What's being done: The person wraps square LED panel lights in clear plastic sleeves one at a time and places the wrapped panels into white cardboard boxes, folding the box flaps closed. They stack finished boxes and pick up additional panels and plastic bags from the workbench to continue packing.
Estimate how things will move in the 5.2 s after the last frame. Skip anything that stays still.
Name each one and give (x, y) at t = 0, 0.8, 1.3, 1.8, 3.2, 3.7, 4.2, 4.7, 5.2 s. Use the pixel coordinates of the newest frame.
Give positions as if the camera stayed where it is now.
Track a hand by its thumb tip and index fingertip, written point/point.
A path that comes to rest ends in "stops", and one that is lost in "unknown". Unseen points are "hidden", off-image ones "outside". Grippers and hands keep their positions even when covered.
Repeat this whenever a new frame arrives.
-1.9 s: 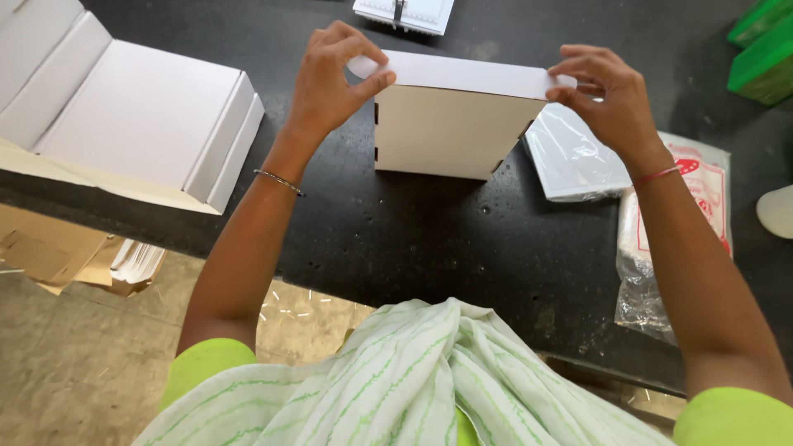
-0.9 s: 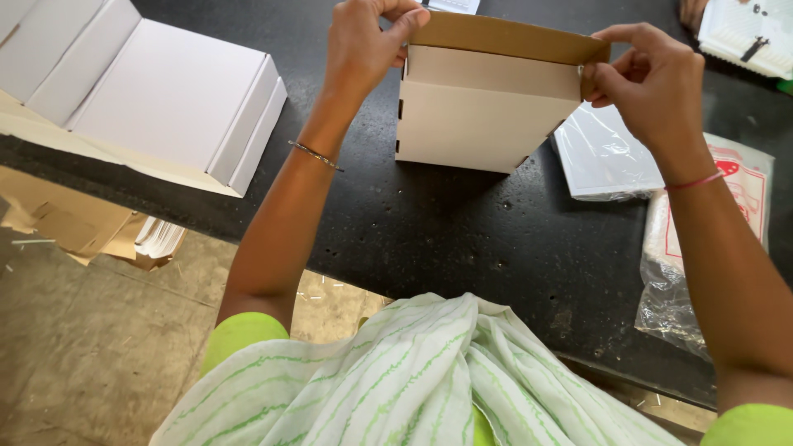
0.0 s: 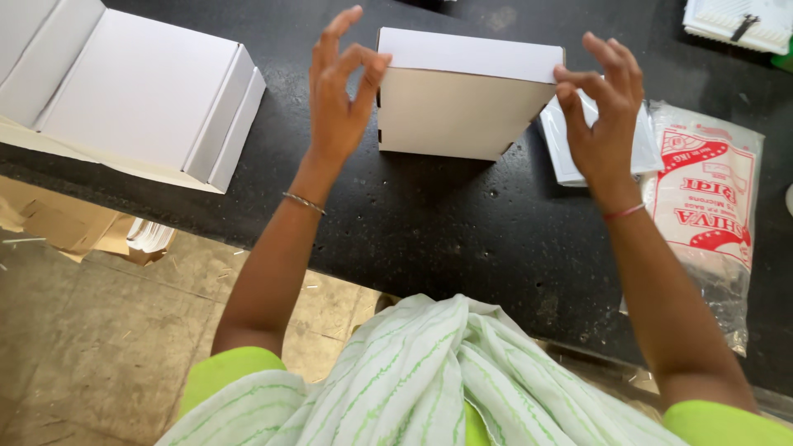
white cardboard box: (461, 93) (402, 192) (58, 130) (106, 95) hidden (175, 93) stops
white cardboard box: hidden hidden hidden hidden outside outside (653, 237) (458, 175) (404, 168)
left hand: (387, 67)/(383, 67) (315, 251)/(312, 241) (273, 122)/(219, 74) (214, 99)/(202, 50) (465, 246)/(439, 218) (473, 246)/(452, 221) (485, 245)/(462, 218) (424, 217)/(394, 190) (348, 192)/(340, 165)
right hand: (559, 87)/(557, 77) (501, 189)/(476, 182) (286, 110)/(270, 130) (426, 227)/(411, 229) outside unknown

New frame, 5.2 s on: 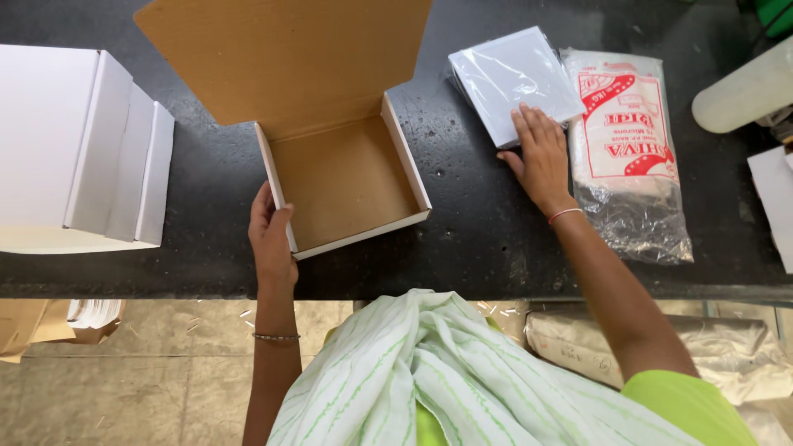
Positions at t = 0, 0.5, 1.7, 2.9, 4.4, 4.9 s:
white cardboard box: (341, 167) (344, 163) (393, 111) (403, 125) (408, 145) (404, 65)
plastic-wrapped LED panel: (515, 84) (511, 32) (451, 154) (405, 152) hidden hidden
left hand: (289, 208)/(274, 181) (297, 207)/(277, 177) (349, 179)/(338, 159) (302, 36)/(284, 33) (359, 208)/(321, 154) (331, 45)/(309, 31)
right hand: (502, 151)/(515, 111) (540, 53)/(543, 45) (534, 129)/(524, 121) (465, 12)/outside (494, 182)/(484, 127) (503, 41)/(502, 9)

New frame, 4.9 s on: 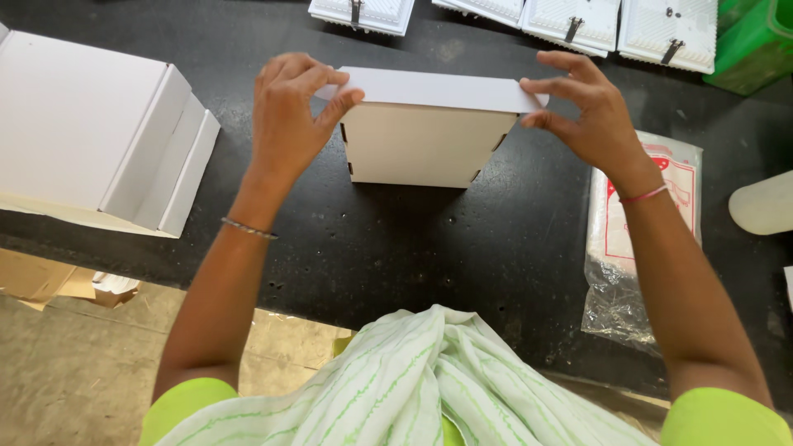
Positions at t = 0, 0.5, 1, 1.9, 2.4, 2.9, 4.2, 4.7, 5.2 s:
white cardboard box: (424, 124) (426, 122) (437, 118) (432, 132) (446, 221) (337, 114) (188, 126) (98, 134) (98, 134)
left hand: (358, 97)/(340, 81) (342, 35)/(341, 47) (348, 33)/(347, 40) (379, 127)/(341, 105) (358, 275)/(324, 227) (276, 240)/(254, 223) (267, 244)/(261, 229) (271, 248)/(263, 236) (274, 248)/(269, 231)
right hand: (524, 116)/(527, 87) (532, 69)/(529, 64) (530, 73)/(530, 64) (539, 127)/(524, 120) (519, 226)/(481, 232) (351, 158)/(333, 148) (166, 112)/(188, 28) (163, 187)/(164, 156) (366, 279)/(362, 268)

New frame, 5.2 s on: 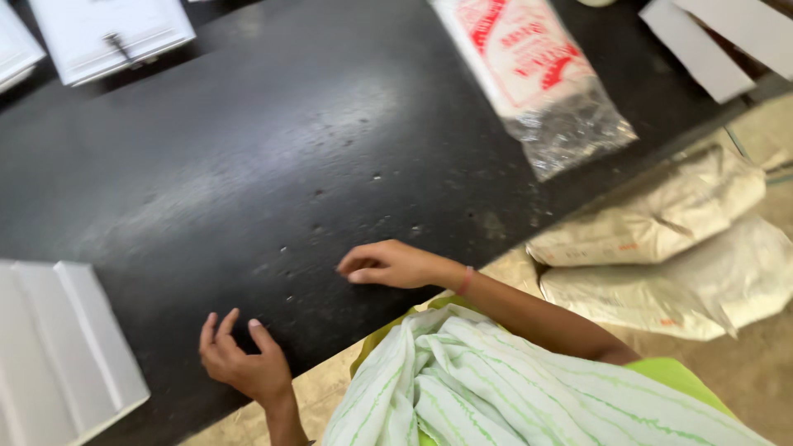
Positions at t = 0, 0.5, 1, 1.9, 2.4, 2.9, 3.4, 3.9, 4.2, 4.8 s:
red-printed pack of plastic bags: (530, 68) (530, 68) (530, 68) (536, 56) (545, 53) (550, 55) (550, 57) (558, 62) (556, 62) (537, 60)
clear plastic sleeve: hidden hidden hidden hidden hidden hidden hidden hidden (612, 140) (749, 209)
left hand: (254, 320)/(237, 311) (458, 220)/(454, 204) (571, 167)/(569, 136) (589, 159)/(582, 149) (559, 130)/(563, 94) (560, 132)/(563, 98) (564, 126)/(560, 90) (567, 132)/(567, 92) (565, 125)/(564, 91) (553, 98)/(536, 80)
right hand: (355, 277)/(344, 271) (562, 199)/(553, 189) (596, 180)/(582, 165) (553, 89)/(550, 71) (562, 96)/(558, 72) (569, 87)/(566, 71) (573, 117)/(569, 104) (579, 160)/(574, 154) (641, 178)/(642, 176) outside

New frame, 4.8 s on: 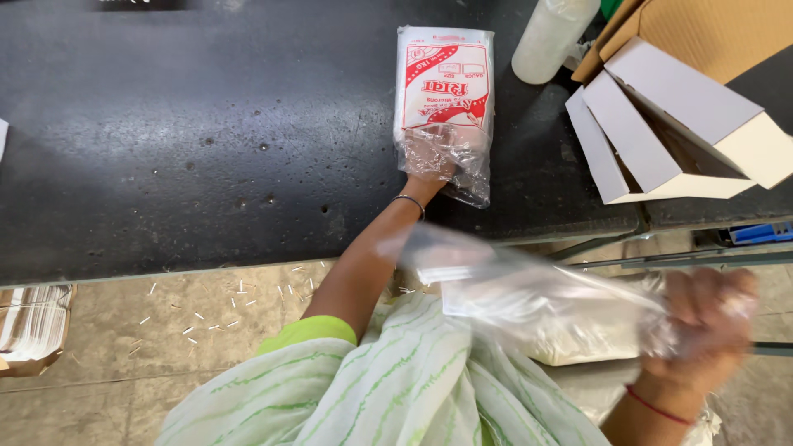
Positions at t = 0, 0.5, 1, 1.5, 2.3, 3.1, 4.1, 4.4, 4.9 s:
clear plastic sleeve: (545, 297) (546, 244) (375, 153) (266, 181) (274, 167) (138, 119) (271, 101) (251, 84) (119, 62)
clear plastic sleeve: hidden hidden hidden hidden hidden (336, 176) (392, 176) (345, 142) (345, 142)
left hand: (457, 147)/(452, 127) (450, 217)/(441, 175) (274, 189)/(290, 136) (225, 136)/(211, 159) (221, 141)/(220, 157) (292, 125)/(287, 105) (345, 112)/(330, 56) (224, 94)/(217, 85) (92, 76)/(46, 56)
right hand: (719, 333)/(720, 302) (690, 255)/(697, 263) (502, 136)/(504, 135) (393, 114)/(402, 111) (265, 185)/(264, 143) (345, 189)/(346, 165) (408, 180)/(414, 162) (353, 187)/(355, 176) (195, 119)/(182, 94)

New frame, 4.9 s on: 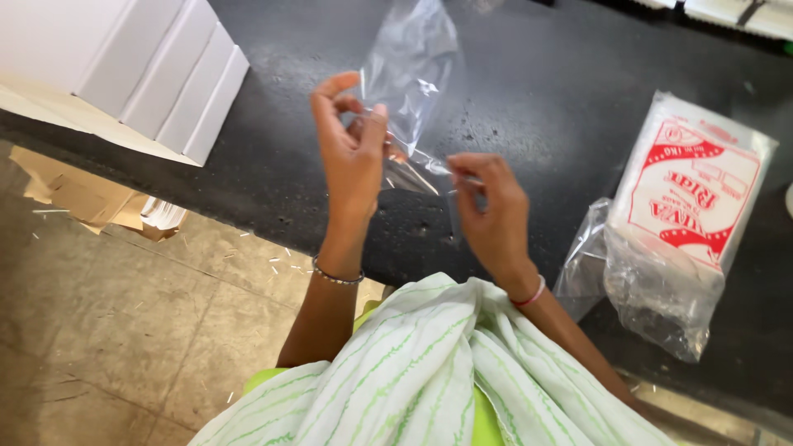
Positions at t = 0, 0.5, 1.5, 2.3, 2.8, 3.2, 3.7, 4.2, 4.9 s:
clear plastic sleeve: (413, 99) (398, 131) (436, 192) (429, 120) (405, 147) (424, 146) (331, 94) (324, 146) (327, 146)
left hand: (385, 108)/(354, 75) (421, 155)/(414, 140) (391, 160)/(398, 171) (370, 194)/(354, 203) (399, 236)/(422, 189) (434, 251)/(449, 204) (399, 198)/(412, 171) (368, 205)/(361, 158) (382, 209)/(369, 169)
right hand: (452, 177)/(456, 153) (455, 154)/(460, 148) (485, 141)/(477, 144) (512, 107)/(508, 115) (493, 205)/(485, 194) (424, 208)/(426, 173) (364, 165)/(355, 132) (511, 38)/(498, 40) outside

